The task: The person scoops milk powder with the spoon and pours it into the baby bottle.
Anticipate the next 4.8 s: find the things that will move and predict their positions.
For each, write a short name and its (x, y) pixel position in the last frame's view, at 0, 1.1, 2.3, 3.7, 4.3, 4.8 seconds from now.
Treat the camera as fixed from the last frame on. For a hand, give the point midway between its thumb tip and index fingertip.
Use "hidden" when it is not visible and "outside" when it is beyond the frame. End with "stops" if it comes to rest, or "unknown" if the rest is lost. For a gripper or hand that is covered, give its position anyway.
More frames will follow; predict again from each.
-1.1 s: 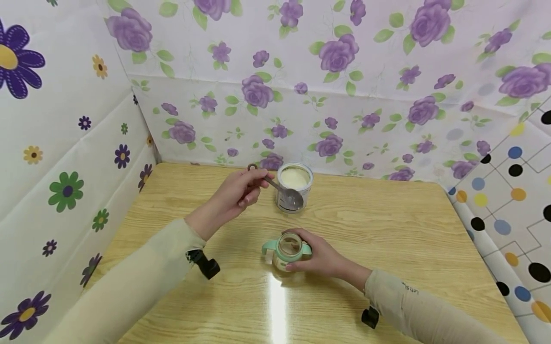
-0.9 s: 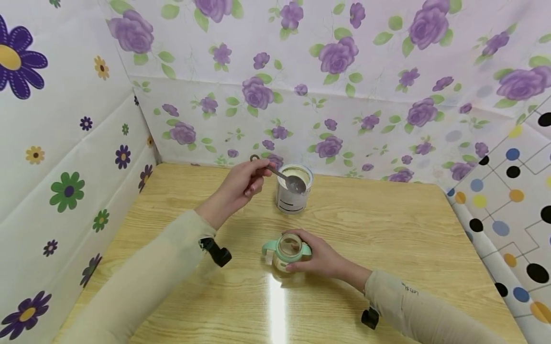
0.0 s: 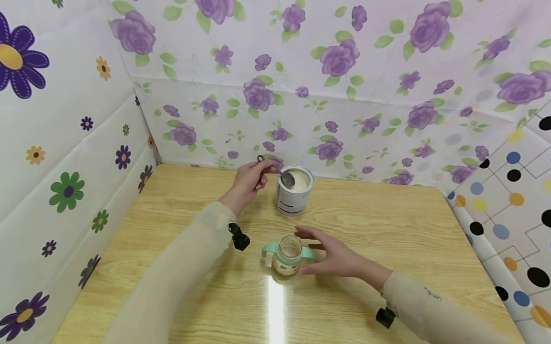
long-handled metal spoon: (278, 172) (286, 172) (291, 181) (282, 175) stops
left hand: (270, 163) (279, 165) (287, 178) (269, 169) stops
right hand: (294, 244) (294, 182) stops

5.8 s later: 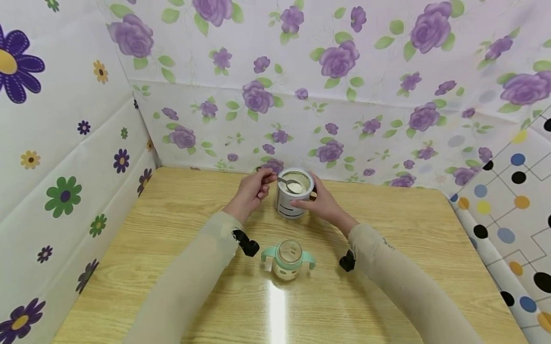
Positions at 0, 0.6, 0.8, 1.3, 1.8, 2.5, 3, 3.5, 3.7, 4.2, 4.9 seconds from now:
long-handled metal spoon: (281, 180) (282, 179) (282, 179) (282, 177) (279, 180) (270, 203) (274, 228) (280, 238) stops
left hand: (271, 172) (271, 172) (270, 171) (270, 168) (266, 169) (257, 191) (263, 215) (275, 227) (276, 228) (274, 231) (270, 228)
right hand: (294, 185) (299, 186) (305, 192) (299, 227) (280, 252) stops

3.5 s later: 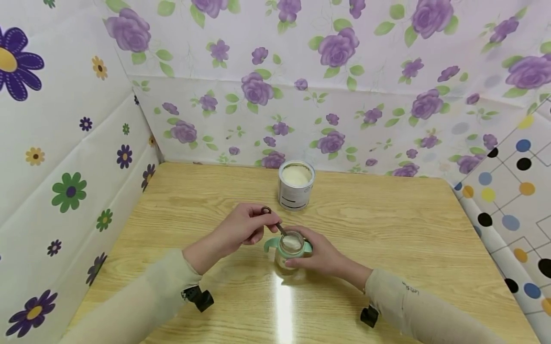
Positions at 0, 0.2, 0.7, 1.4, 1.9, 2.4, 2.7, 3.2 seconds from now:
long-handled metal spoon: (282, 229) (282, 230) (281, 233) (278, 230) (278, 227) (276, 203) (282, 169) (282, 169)
left hand: (276, 219) (277, 220) (275, 223) (271, 220) (273, 218) (266, 189) (269, 162) (274, 163)

